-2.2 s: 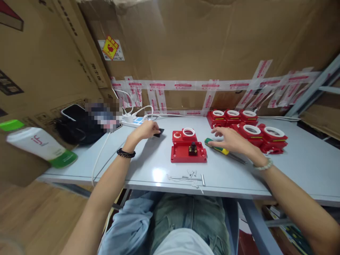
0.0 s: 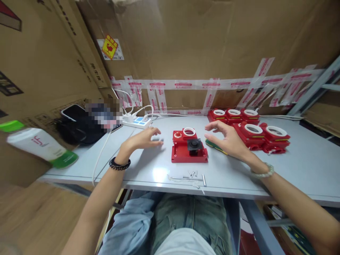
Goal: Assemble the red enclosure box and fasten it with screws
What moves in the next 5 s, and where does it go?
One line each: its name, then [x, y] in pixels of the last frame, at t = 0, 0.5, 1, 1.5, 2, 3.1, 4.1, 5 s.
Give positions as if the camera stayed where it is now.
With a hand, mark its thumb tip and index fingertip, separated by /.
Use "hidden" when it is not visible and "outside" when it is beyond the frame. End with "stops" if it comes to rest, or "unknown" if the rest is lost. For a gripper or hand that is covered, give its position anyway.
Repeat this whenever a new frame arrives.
clear round glass disc: [156, 139] [153, 140] [191, 137] [195, 142] stops
red enclosure lid with white ring: [185, 135] [185, 135] [185, 135] [185, 135] [185, 135] [186, 135] [191, 134] [190, 141]
left hand: [163, 143]/[160, 135] [154, 145]/[154, 135] [190, 144]/[195, 136] [195, 148]/[197, 141] [196, 149]/[197, 142] [183, 137]/[184, 128] [185, 140]/[189, 124] [186, 149]/[188, 134]
right hand: [205, 135]/[206, 129] [205, 137]/[205, 130] [205, 135]/[206, 128] [205, 135]/[205, 129] [204, 136]/[205, 131] [202, 140]/[200, 135] [209, 135]/[210, 119] [199, 150]/[195, 140]

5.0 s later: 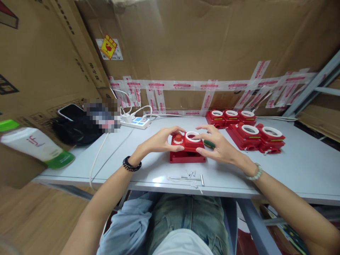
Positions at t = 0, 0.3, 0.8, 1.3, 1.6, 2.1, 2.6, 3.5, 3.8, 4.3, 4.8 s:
red enclosure lid with white ring: [188, 141] [188, 142] [188, 142] [189, 129] [183, 120] [185, 125] [186, 126] [188, 143] stops
left hand: [184, 149]/[186, 134] [184, 150]/[186, 136] [184, 150]/[187, 136] [183, 136]/[183, 122] [179, 128]/[176, 116] [182, 132]/[179, 119] [182, 134]/[179, 120] [183, 152]/[187, 135] [183, 152]/[187, 135] [183, 154]/[187, 137] [184, 156]/[189, 139]
right hand: [197, 150]/[193, 140] [197, 151]/[193, 141] [196, 152]/[193, 142] [208, 138]/[209, 123] [199, 147]/[194, 142] [198, 149]/[192, 145] [197, 149]/[193, 146] [196, 151]/[192, 139] [196, 153]/[194, 144] [197, 152]/[195, 146] [198, 152]/[195, 146]

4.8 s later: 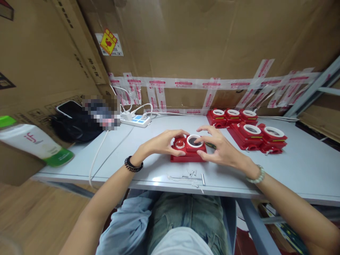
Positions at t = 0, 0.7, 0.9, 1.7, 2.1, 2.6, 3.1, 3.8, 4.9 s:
green and yellow screwdriver: [211, 145] [211, 145] [211, 145] [211, 145] [211, 145] [211, 145] [222, 151] [219, 143] [209, 146]
left hand: [186, 155]/[191, 138] [195, 156]/[198, 137] [195, 156]/[197, 137] [195, 161]/[195, 140] [194, 162]/[190, 144] [196, 162]/[190, 145] [195, 162]/[189, 145] [192, 161]/[189, 143] [192, 161]/[190, 144]
right hand: [200, 151]/[197, 146] [200, 151]/[196, 146] [201, 150]/[196, 146] [199, 155]/[195, 140] [199, 156]/[195, 138] [200, 156]/[196, 131] [209, 142]/[209, 136] [216, 128]/[221, 130] [204, 135]/[212, 137]

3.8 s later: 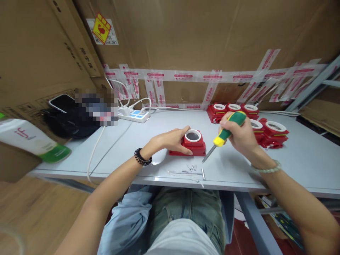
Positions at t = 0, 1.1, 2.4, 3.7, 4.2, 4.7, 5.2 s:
green and yellow screwdriver: [222, 137] [212, 141] [236, 119] [221, 117] [208, 113] stops
small silver screw: [195, 168] [195, 167] [206, 130] [201, 134] hidden hidden hidden
right hand: [218, 121]/[224, 124] [206, 129]/[213, 132] [241, 107]/[246, 111] [219, 107]/[225, 111] [208, 103]/[205, 89] [204, 106]/[203, 87] [201, 111]/[201, 92]

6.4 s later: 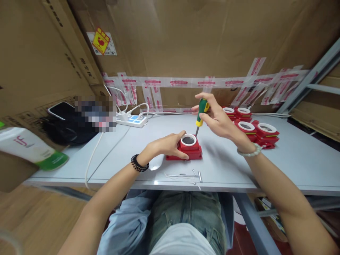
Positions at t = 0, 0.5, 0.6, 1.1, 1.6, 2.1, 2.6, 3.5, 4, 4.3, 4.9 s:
green and yellow screwdriver: [200, 118] [200, 119] [200, 119] [201, 119] [200, 120] [200, 119] [201, 122] [195, 139] [189, 143] [198, 136] [212, 123]
small silver screw: [186, 161] [186, 161] [186, 161] [186, 161] [186, 161] [186, 161] [186, 161] [186, 161] [185, 159] [187, 157] [197, 144]
left hand: [190, 159]/[186, 141] [193, 153]/[191, 138] [193, 154]/[191, 138] [193, 155]/[190, 140] [193, 155]/[188, 141] [193, 155]/[190, 140] [192, 155]/[191, 140] [190, 150]/[188, 138] [188, 149]/[187, 140] [190, 150]/[187, 138] [192, 150]/[189, 137]
right hand: [198, 115]/[195, 99] [194, 116]/[195, 100] [197, 117]/[195, 99] [196, 113]/[197, 98] [191, 114]/[196, 105] [193, 113]/[199, 101] [198, 120]/[198, 105] [191, 129]/[196, 121] [184, 136]/[186, 130] [196, 127]/[200, 119] [211, 110]/[216, 102]

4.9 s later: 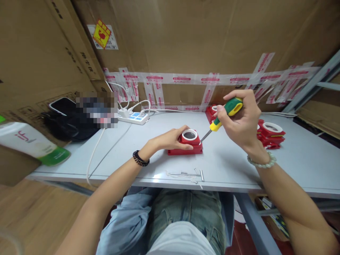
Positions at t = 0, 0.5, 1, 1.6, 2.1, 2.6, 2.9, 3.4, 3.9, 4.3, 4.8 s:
green and yellow screwdriver: [218, 122] [216, 123] [212, 125] [206, 124] stops
right hand: [217, 107]/[223, 99] [215, 109]/[220, 102] [205, 116]/[210, 101] [205, 117]/[202, 100] [206, 114]/[203, 101] [202, 120]/[200, 100] [207, 119]/[203, 98] [205, 119]/[204, 99] [203, 119]/[206, 102] [204, 124]/[204, 104] [202, 120]/[206, 105]

